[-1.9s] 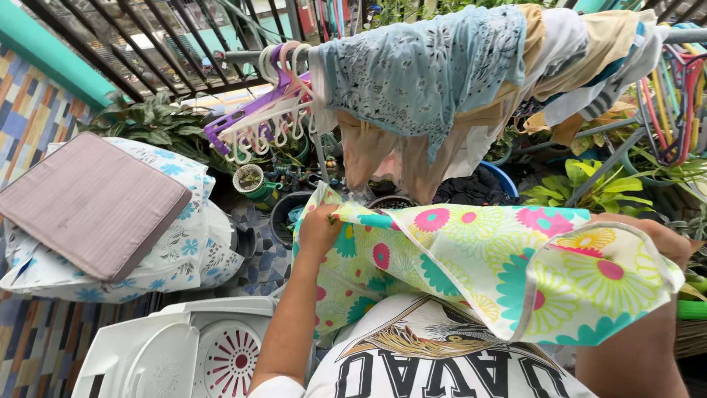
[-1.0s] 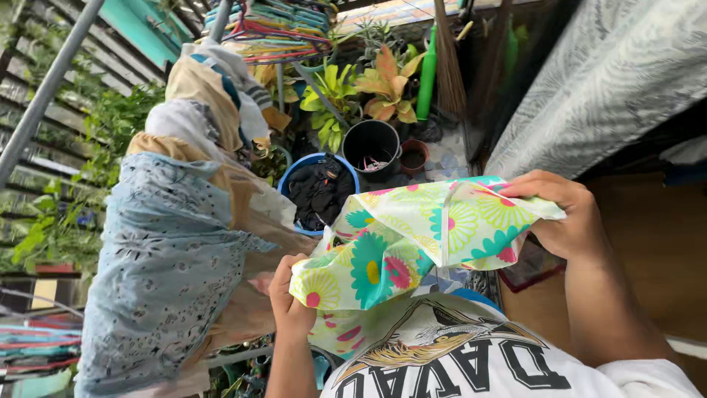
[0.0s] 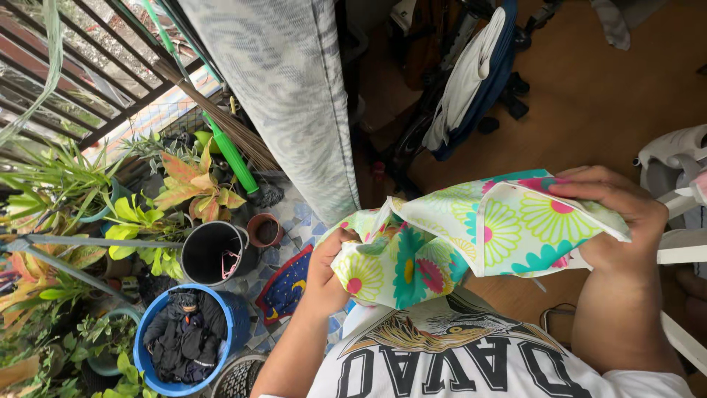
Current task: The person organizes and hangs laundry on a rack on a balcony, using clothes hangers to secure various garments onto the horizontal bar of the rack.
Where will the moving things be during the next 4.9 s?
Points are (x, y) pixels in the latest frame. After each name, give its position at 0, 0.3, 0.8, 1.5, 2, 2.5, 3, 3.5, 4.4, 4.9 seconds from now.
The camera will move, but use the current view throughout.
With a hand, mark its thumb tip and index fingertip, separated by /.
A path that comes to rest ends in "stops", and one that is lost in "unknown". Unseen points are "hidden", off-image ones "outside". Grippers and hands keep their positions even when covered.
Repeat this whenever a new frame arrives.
green floral fabric cover: (453, 238) (482, 225) (467, 184) (419, 116) (424, 111) (430, 85) (430, 85) hidden hidden hidden
left hand: (363, 260)/(361, 256) (388, 213)/(391, 201) (368, 138)/(346, 104) outside (392, 53)/(377, 28) (305, 228)/(290, 208) outside outside outside outside
right hand: (580, 229)/(566, 187) (596, 204)/(606, 176) (678, 144)/(671, 81) (522, 3)/outside (512, 4)/outside (355, 159)/(334, 141) (213, 362)/(195, 364) outside (18, 354)/outside outside

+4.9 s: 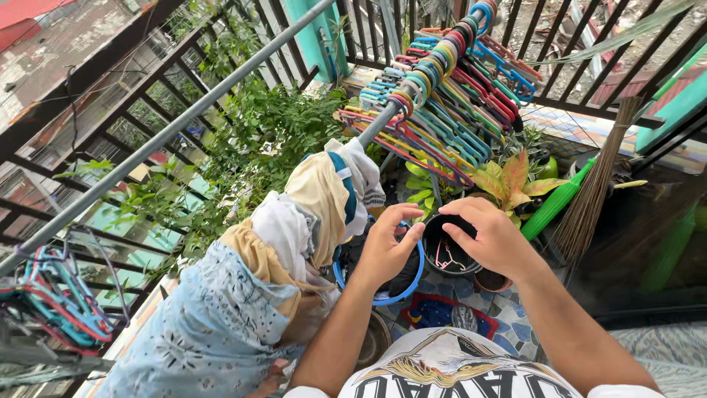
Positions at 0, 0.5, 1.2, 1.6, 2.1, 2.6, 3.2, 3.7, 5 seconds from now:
dark purple plastic hanger: (414, 151) (399, 108) (405, 97) (447, 129) (370, 239) outside (41, 321) (53, 186) (158, 197)
left hand: (419, 228)/(418, 214) (420, 134)/(421, 134) (434, 117)/(429, 121) (432, 141)/(424, 133) (357, 262)/(348, 258) outside (52, 331)/(25, 332) (52, 185)/(47, 183) (77, 195)/(68, 182)
right hand: (445, 229)/(443, 212) (442, 145)/(438, 127) (445, 113)/(436, 100) (488, 125)/(472, 118) (392, 204)/(378, 199) (277, 335)/(246, 352) (108, 288)/(49, 308) (68, 172)/(50, 172) (150, 188)/(148, 183)

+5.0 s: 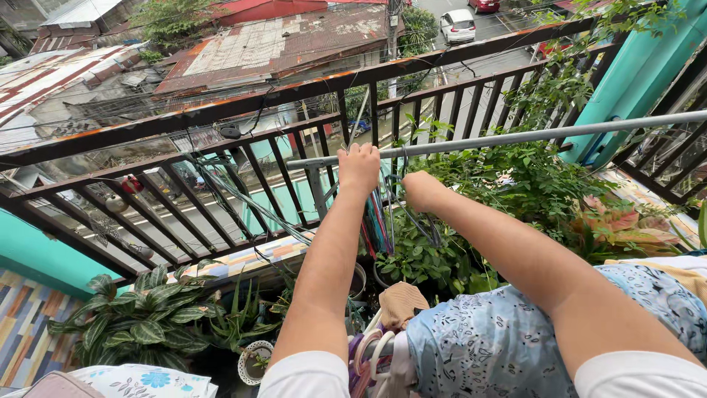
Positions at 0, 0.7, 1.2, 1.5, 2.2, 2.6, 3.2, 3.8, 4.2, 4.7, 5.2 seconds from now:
dark purple plastic hanger: (418, 212) (377, 199) (360, 215) stops
left hand: (370, 168)/(371, 153) (390, 226)/(372, 205) (467, 293)/(457, 250) outside/(614, 386) outside outside outside outside outside outside outside
right hand: (413, 198)/(413, 193) (388, 238)/(389, 220) (506, 304)/(496, 263) outside outside outside outside outside outside outside outside

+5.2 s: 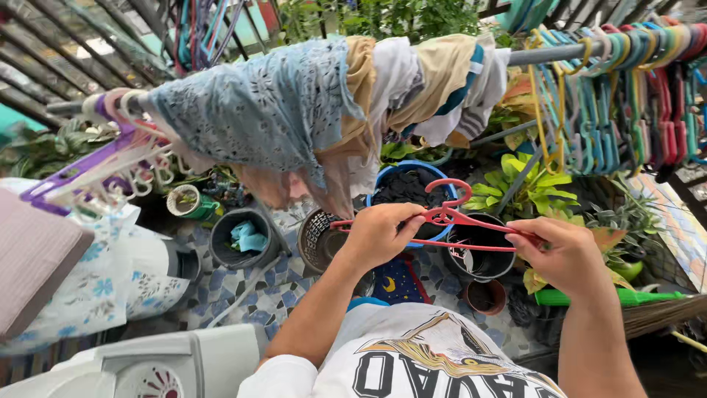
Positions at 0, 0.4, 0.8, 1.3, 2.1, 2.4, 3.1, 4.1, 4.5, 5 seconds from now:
red plastic hanger: (444, 224) (305, 261) (184, 256) (143, 138) outside outside (279, 13) (225, 25) stops
left hand: (421, 220)/(424, 211) (295, 259)/(295, 248) (182, 261)/(184, 251) (142, 150)/(139, 139) outside outside outside (236, 30)/outside (288, 86)/(290, 34) (378, 257)/(394, 220)
right hand: (510, 236)/(512, 224) (380, 247)/(376, 233) (240, 253)/(233, 241) (218, 147)/(202, 132) outside outside (285, 11)/outside (261, 44)/(267, 20) (310, 121)/(322, 93) (394, 287)/(421, 266)

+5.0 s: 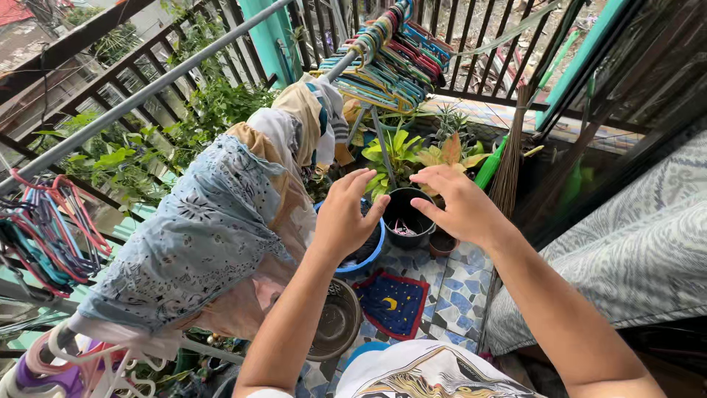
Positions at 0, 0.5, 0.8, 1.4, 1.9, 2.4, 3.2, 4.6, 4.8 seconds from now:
yellow plastic hanger: (365, 93) (365, 93) (365, 93) (365, 93) (363, 91) (407, 89) (379, 120) (216, 191) (193, 158)
left hand: (385, 200)/(371, 173) (381, 188)/(373, 169) (378, 162)/(372, 146) (392, 109)/(382, 98) (388, 94)/(374, 87) (391, 86)/(387, 77) (377, 115)/(373, 110) (194, 196)/(184, 186) (157, 153)/(149, 148)
right hand: (413, 205)/(412, 179) (402, 189)/(402, 171) (393, 155)/(394, 142) (403, 106)/(400, 93) (396, 94)/(391, 87) (442, 73)/(437, 73) (391, 110)/(382, 107) (225, 178)/(216, 173) (189, 139)/(175, 132)

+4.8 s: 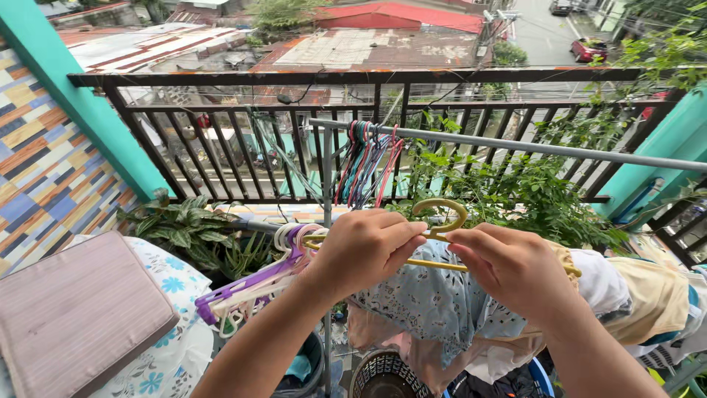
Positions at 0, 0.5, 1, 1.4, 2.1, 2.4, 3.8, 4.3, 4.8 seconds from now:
yellow plastic hanger: (436, 245) (444, 159) (433, 146) (433, 165) (415, 186) (411, 183) (417, 177) (407, 177) (412, 168)
left hand: (422, 241)/(422, 229) (423, 137)/(415, 143) (407, 146)/(411, 127) (396, 146)/(401, 129) (397, 146)/(398, 130) (389, 150)/(395, 133) (401, 180)/(403, 165) (420, 202)/(415, 196) (415, 201)/(417, 196)
right hand: (454, 249)/(451, 237) (460, 154)/(453, 147) (437, 150)/(437, 149) (433, 156)/(433, 156) (404, 173)/(408, 162) (399, 179)/(410, 155) (426, 215)/(437, 192) (423, 223)/(432, 200) (429, 227)/(439, 207)

